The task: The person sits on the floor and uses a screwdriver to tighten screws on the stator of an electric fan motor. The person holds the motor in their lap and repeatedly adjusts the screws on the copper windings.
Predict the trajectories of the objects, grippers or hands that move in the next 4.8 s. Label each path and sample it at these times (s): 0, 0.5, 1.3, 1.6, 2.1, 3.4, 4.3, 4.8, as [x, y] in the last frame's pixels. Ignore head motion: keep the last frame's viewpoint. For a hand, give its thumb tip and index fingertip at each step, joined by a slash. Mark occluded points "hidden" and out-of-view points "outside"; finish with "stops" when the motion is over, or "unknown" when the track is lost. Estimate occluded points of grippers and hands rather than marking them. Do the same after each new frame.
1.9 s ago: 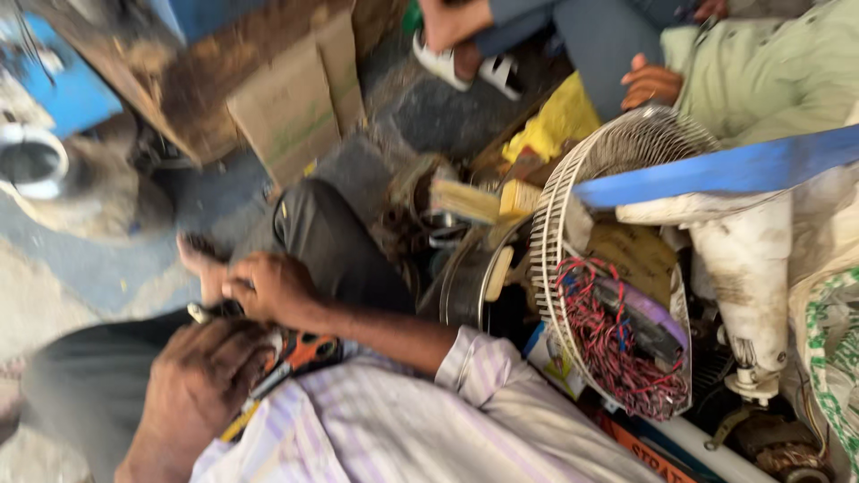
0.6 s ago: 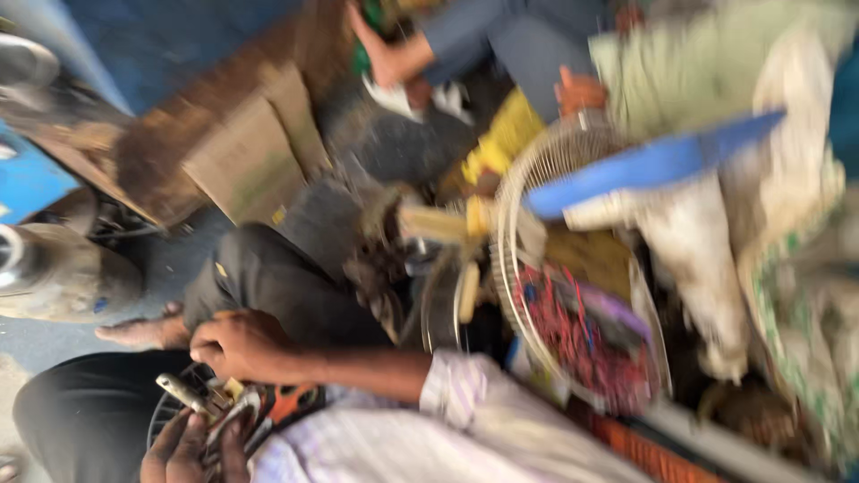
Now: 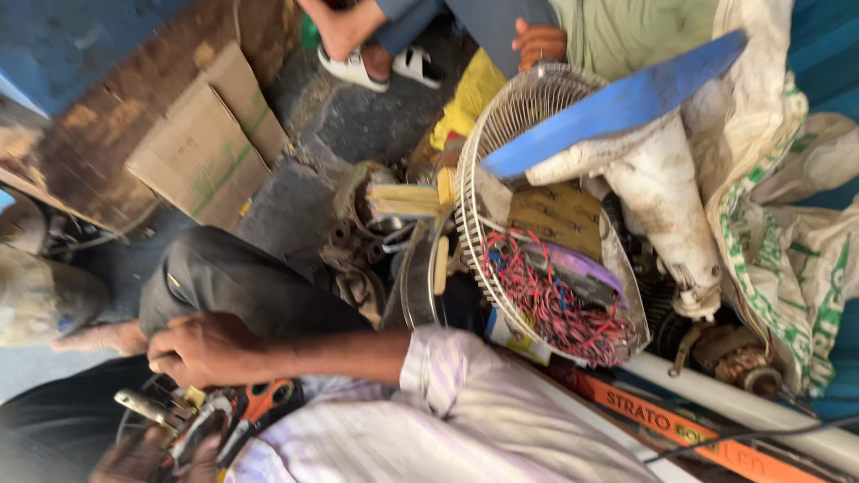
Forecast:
fan motor stator with shaft: [195, 429] [186, 444] [175, 420] [124, 452] [134, 445] [127, 446] [126, 463] [144, 460]
left hand: [152, 408]/[137, 407] [153, 414]/[154, 413] [212, 438]/[191, 439] [136, 461]/[118, 471] [179, 447]/[166, 459] [171, 458]/[159, 458] [108, 452]/[104, 462] [191, 463]/outside
right hand: [149, 362]/[151, 355] [198, 400]/[211, 386] [176, 419]/[170, 412] [138, 377]/[134, 369] [192, 437]/[186, 438] [199, 428]/[206, 420] [127, 372]/[126, 361] [140, 420]/[137, 411]

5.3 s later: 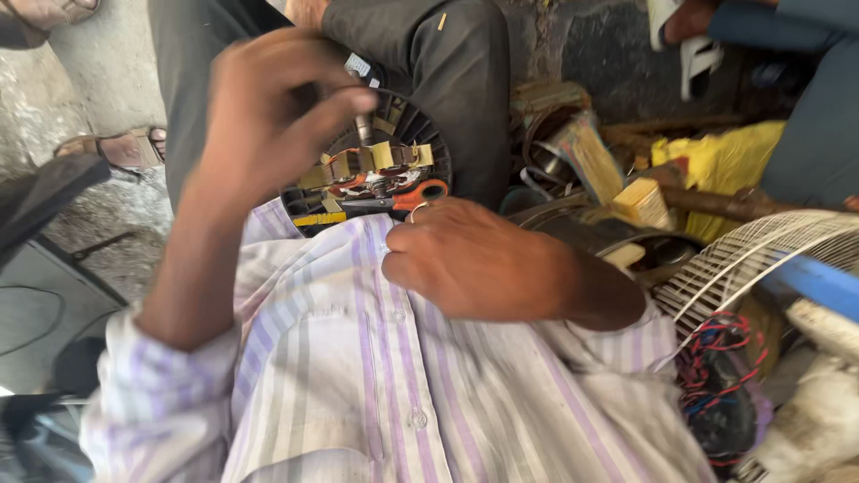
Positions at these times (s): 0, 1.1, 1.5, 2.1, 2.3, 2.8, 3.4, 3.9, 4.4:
fan motor stator with shaft: [369, 164] [369, 164] [369, 164] [369, 164] [369, 164] [480, 163] [401, 159] [392, 158] [399, 156]
thin copper wire: hidden [462, 70] [499, 65] [393, 62] [440, 56] hidden hidden hidden hidden
left hand: [384, 107]/[360, 102] [436, 147]/[439, 128] [439, 59]/[444, 45] [385, 237]/[391, 204] [382, 263]/[388, 233] [429, 171]/[447, 148] [358, 149]/[365, 128] [333, 122]/[345, 102] [329, 100]/[345, 85]
right hand: [428, 239]/[428, 236] [499, 52]/[507, 51] [533, 56]/[543, 53] [408, 45]/[409, 34] [430, 35]/[435, 18] [380, 126]/[367, 119] [377, 130]/[364, 124] [376, 128]/[362, 122] [394, 128]/[404, 118]

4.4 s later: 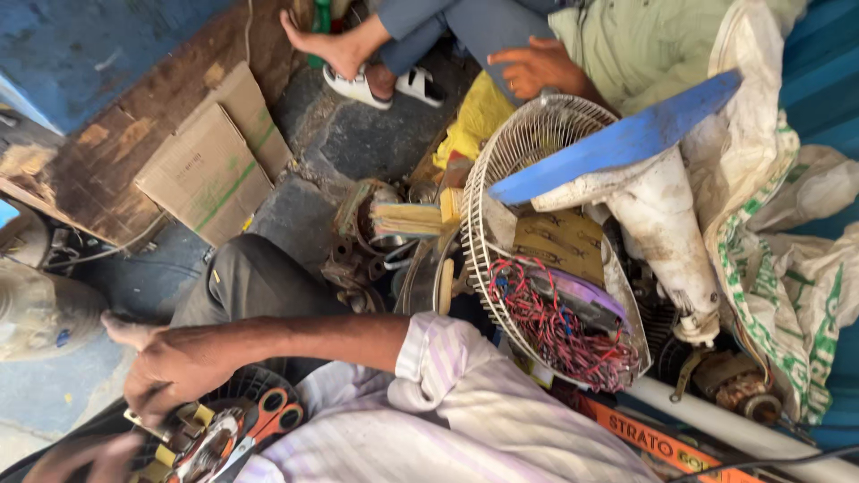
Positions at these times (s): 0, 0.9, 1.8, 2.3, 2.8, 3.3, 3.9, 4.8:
fan motor stator with shaft: [199, 443] [192, 457] outside outside outside stops
left hand: [143, 448]/[146, 424] [143, 431]/[147, 435] outside outside/[166, 478] [148, 431]/[130, 436] [124, 449]/[100, 472] [120, 465]/[106, 481] [153, 478]/[147, 470]
right hand: [169, 438]/[175, 419] [207, 416]/[225, 406] [137, 423]/[136, 413] [209, 468]/[207, 464] [195, 463]/[200, 457] [144, 390]/[162, 371] [145, 391]/[150, 377] outside/[215, 482]

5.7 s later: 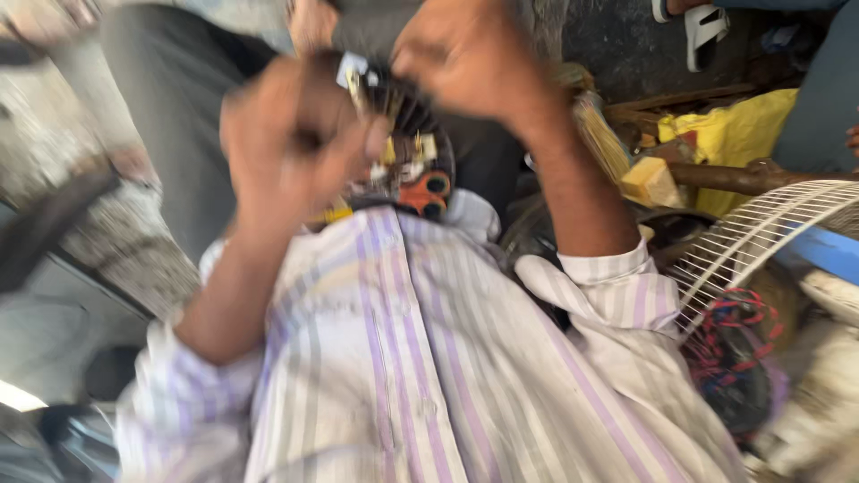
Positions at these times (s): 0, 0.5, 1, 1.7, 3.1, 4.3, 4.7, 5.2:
fan motor stator with shaft: [400, 153] [400, 153] [364, 166] [370, 171] stops
left hand: [392, 134]/[375, 141] [377, 189]/[367, 190] [396, 205]/[386, 202] [390, 195]/[370, 204] [387, 135]/[382, 122] [385, 139]/[361, 140] [391, 217]/[391, 200] [392, 114]/[391, 105]
right hand: [404, 88]/[410, 78] [394, 113]/[401, 104] [413, 171]/[414, 162] [393, 144]/[399, 139] [429, 155]/[437, 147] [418, 84]/[420, 77] [404, 144]/[405, 133] [433, 164]/[438, 161]

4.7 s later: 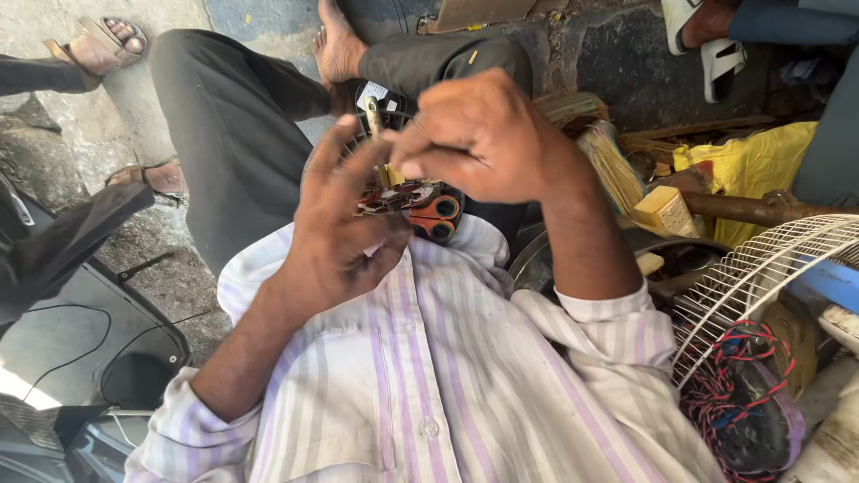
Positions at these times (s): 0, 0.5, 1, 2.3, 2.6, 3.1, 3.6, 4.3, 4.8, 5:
thin copper wire: hidden hidden hidden hidden hidden [409, 138] hidden hidden [460, 67] [457, 83]
left hand: [401, 231]/[401, 215] [406, 137]/[405, 128] [403, 151]/[378, 148] [407, 133]/[392, 127] [386, 147]/[375, 137] [408, 221]/[406, 205] [412, 137]/[410, 118] [415, 114]/[395, 105] [411, 141]/[412, 126] [426, 225]/[413, 209]
right hand: [414, 164]/[415, 154] [441, 183]/[446, 181] [430, 113]/[442, 113] [437, 108]/[445, 101] [463, 194]/[473, 189] [431, 137]/[437, 122] [449, 190]/[448, 188] [448, 186]/[454, 182] [483, 70]/[489, 64] [446, 84]/[453, 79]

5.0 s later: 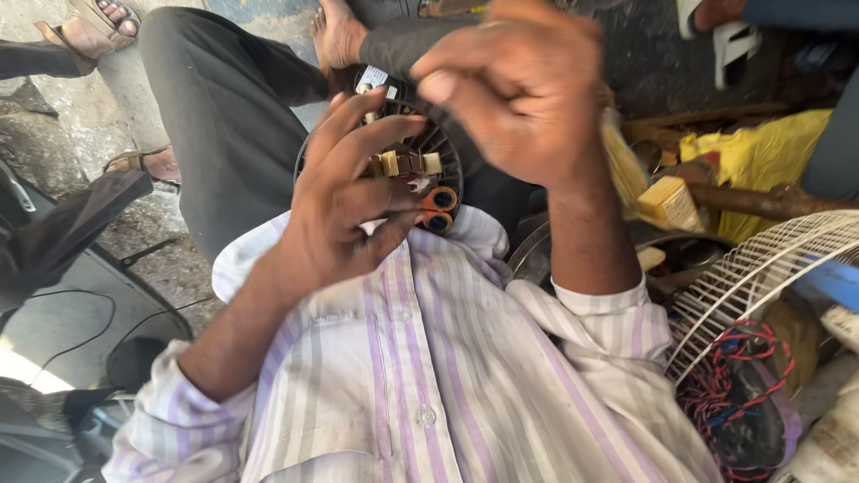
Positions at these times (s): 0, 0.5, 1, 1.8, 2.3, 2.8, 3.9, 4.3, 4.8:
fan motor stator with shaft: [400, 166] [400, 166] [400, 166] [400, 166] [400, 166] [400, 166] [372, 180] [386, 181] [386, 181]
thin copper wire: [448, 73] [444, 111] [440, 143] [395, 198] hidden hidden hidden hidden hidden
left hand: [417, 217]/[404, 201] [411, 138]/[392, 125] [357, 171]/[348, 161] [378, 152]/[376, 142] [414, 127]/[400, 90] [390, 162]/[372, 158] [393, 208]/[382, 208] [412, 112]/[395, 97] [409, 117]/[400, 118]
right hand: [436, 74]/[442, 68] [448, 120]/[458, 112] [459, 149]/[468, 141] [440, 253]/[432, 251] [434, 121]/[450, 111] [410, 104]/[418, 97] [409, 166]/[419, 155] [437, 213]/[446, 207] [446, 103]/[466, 99]

